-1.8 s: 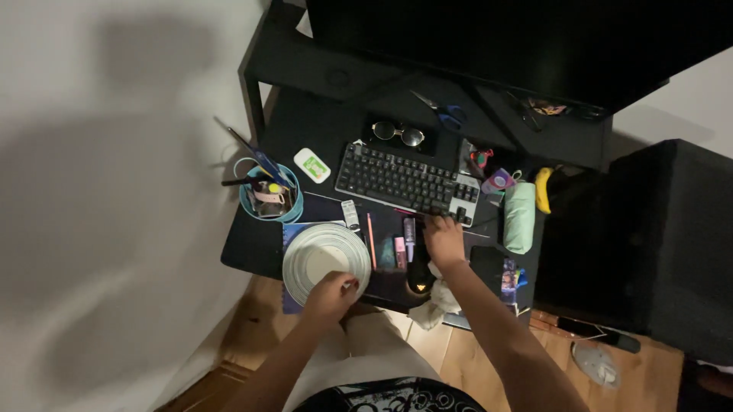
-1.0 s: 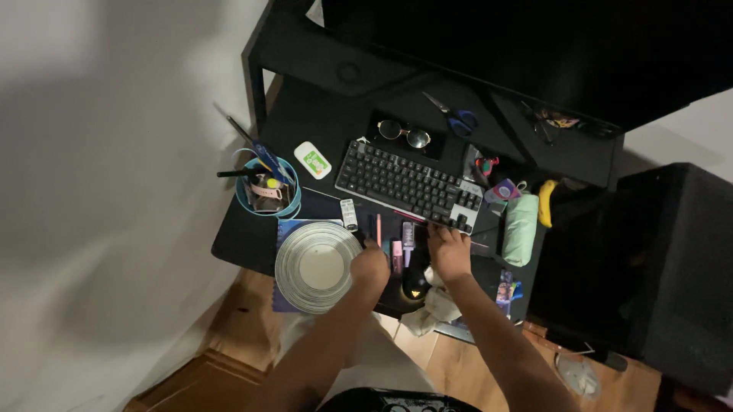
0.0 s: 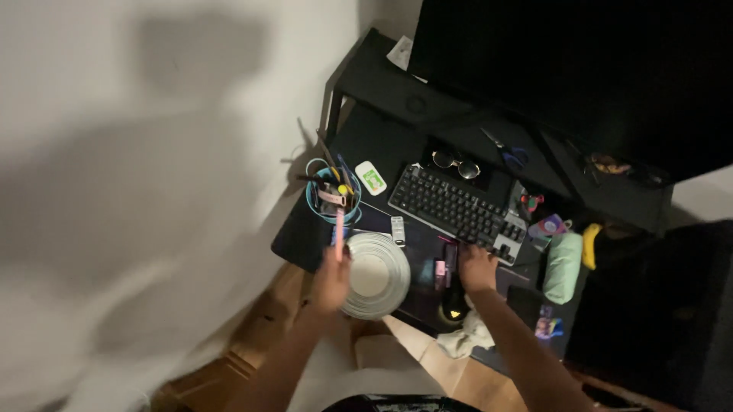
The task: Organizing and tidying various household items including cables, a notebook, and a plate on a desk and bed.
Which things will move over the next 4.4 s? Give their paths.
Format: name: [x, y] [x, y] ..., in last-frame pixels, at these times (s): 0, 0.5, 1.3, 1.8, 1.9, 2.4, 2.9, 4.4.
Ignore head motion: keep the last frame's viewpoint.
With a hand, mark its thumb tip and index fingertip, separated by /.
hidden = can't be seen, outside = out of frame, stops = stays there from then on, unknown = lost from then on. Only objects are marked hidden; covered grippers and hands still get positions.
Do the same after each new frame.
light pink pencil: [339, 235] [278, 141] [281, 132] [250, 142] [263, 147] hidden hidden hidden
dark magenta pen: [451, 241] [462, 241] [371, 230] [352, 195] [352, 195] hidden hidden hidden
left hand: [347, 258]/[345, 256] [305, 184]/[308, 179] [327, 164]/[325, 165] [322, 184]/[321, 180] [330, 190]/[330, 185] [345, 200]/[349, 191] [315, 205]/[323, 190] [313, 187]/[309, 172]
right hand: [463, 260]/[463, 247] [474, 254]/[477, 245] [358, 222]/[357, 219] [353, 200]/[353, 192] [356, 198]/[352, 188] [327, 208]/[336, 188] [345, 208]/[349, 199] [338, 184]/[341, 185]

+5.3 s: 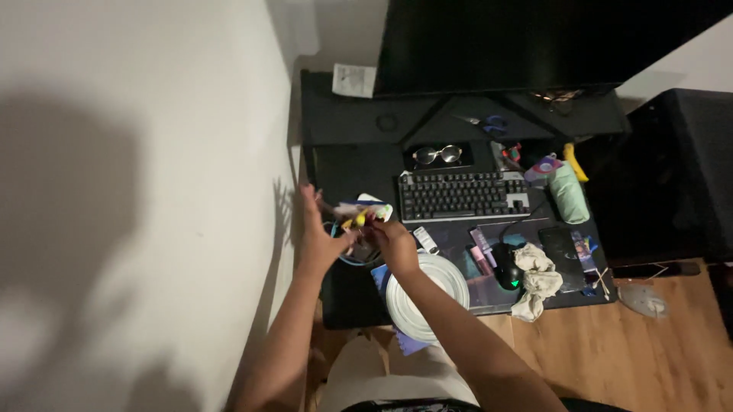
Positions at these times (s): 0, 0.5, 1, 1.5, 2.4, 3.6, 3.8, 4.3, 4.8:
blue and white packaging sleeve: [362, 208] [370, 206] [398, 177] [428, 186] [415, 236] [424, 231] [423, 220] [461, 209] [486, 189]
left hand: [355, 232]/[310, 187] [349, 203]/[349, 182] [371, 179]/[367, 176] [375, 196]/[372, 183] [320, 218]/[319, 206] [389, 203]/[385, 193] [416, 223]/[412, 215] [467, 221]/[458, 200] [493, 206]/[482, 192]
right hand: [374, 233]/[371, 223] [362, 237]/[356, 225] [395, 247]/[396, 233] [461, 215]/[466, 206] [359, 196]/[359, 188] [444, 247]/[457, 227] [442, 246]/[455, 229] [469, 247]/[465, 244] [493, 229]/[488, 221]

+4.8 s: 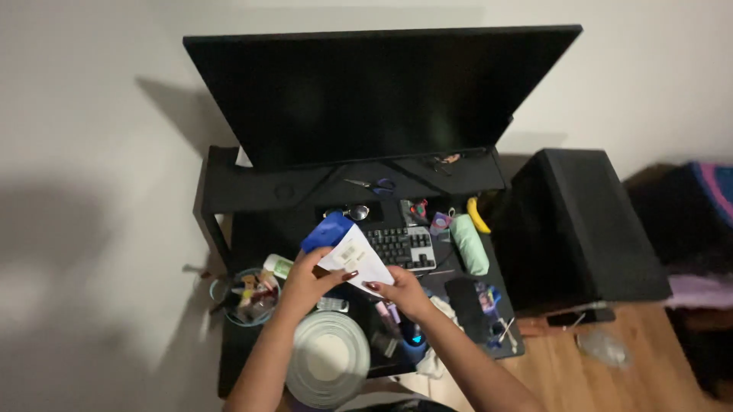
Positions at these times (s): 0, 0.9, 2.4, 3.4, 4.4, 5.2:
blue and white packaging sleeve: [347, 252] [343, 263] [431, 318] [292, 262] [246, 276] [233, 275]
left hand: [343, 269]/[335, 255] [344, 272]/[330, 274] [430, 307]/[406, 272] [234, 275]/[214, 258] [233, 280]/[229, 272] [244, 211]/[233, 186]
right hand: [373, 288]/[372, 280] [395, 199]/[385, 187] [442, 307]/[434, 286] [311, 264]/[317, 221] [261, 285]/[255, 267] [347, 281]/[344, 271]

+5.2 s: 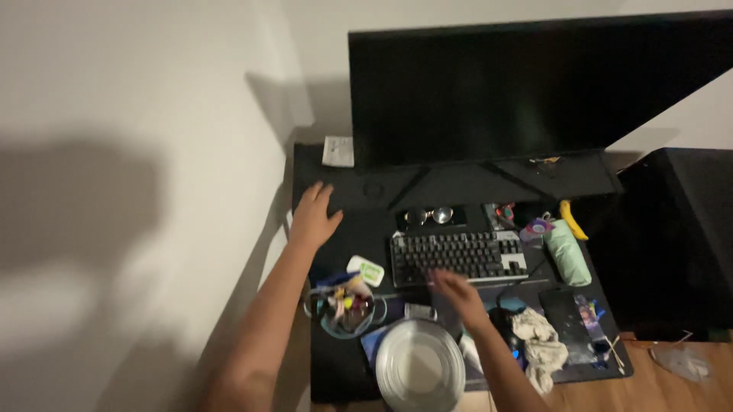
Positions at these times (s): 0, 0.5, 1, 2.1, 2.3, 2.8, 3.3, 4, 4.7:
white plate with striped rim: [420, 366] [420, 366] [420, 366] [420, 366] [420, 366] [420, 366] [420, 366] [406, 378] outside
blue-purple notebook: [372, 342] [372, 342] [372, 342] [372, 342] [372, 342] [372, 342] [372, 342] [376, 344] [347, 396]
square white packet with barcode: [338, 151] [340, 156] [367, 202] [472, 327] [480, 345] [477, 345] [477, 345] [477, 345] [462, 355]
left hand: [340, 213]/[328, 186] [385, 190]/[368, 150] [376, 221]/[384, 192] [457, 335]/[448, 320] [455, 329]/[452, 326] [503, 352]/[519, 329] [437, 338]/[432, 337] [400, 404]/outside outside
right hand: [441, 287]/[435, 276] [515, 355]/[506, 346] [461, 311]/[451, 305] [471, 331]/[473, 306] [472, 332]/[472, 313] [460, 330]/[452, 328] [505, 341]/[495, 332] [437, 382]/[441, 378] [462, 385]/[451, 352]

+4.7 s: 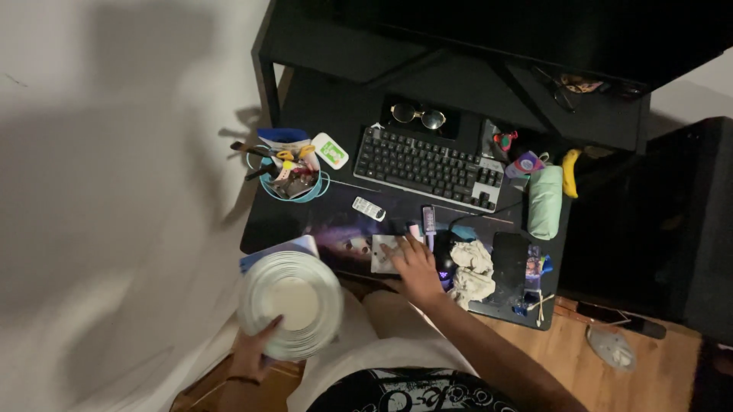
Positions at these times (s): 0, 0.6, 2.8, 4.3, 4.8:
white plate with striped rim: [291, 306] [245, 295] [460, 381] outside outside
blue-purple notebook: [278, 256] [219, 235] [491, 335] outside outside
light blue bucket of stationery: [291, 176] [291, 176] outside outside outside
square white packet with barcode: [389, 254] [377, 264] stops
left hand: [283, 331]/[284, 316] [240, 310]/[215, 288] [443, 364]/[449, 353] outside [493, 407]/[490, 401]
right hand: [384, 282]/[385, 251] [336, 244]/[340, 213] outside outside outside

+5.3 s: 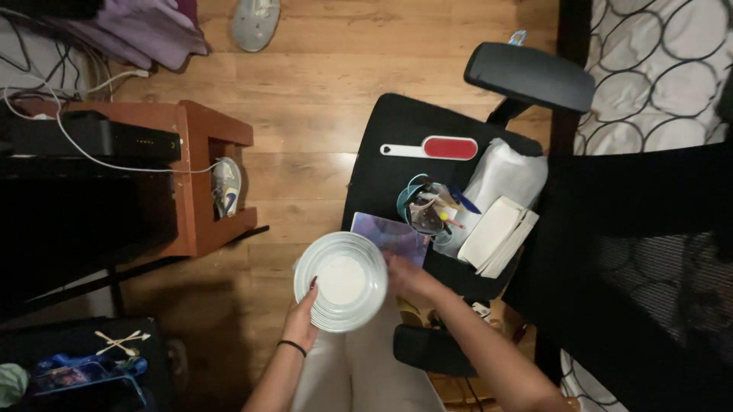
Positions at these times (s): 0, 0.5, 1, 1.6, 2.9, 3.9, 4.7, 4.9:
white plate with striped rim: [341, 282] [371, 271] [385, 259] [381, 266] stops
left hand: [312, 287]/[319, 278] [349, 274]/[344, 264] [359, 278]/[346, 271] outside outside outside outside outside
right hand: [387, 261]/[372, 261] [394, 273]/[396, 265] [420, 266]/[427, 253] [228, 326]/[241, 329] outside outside outside outside

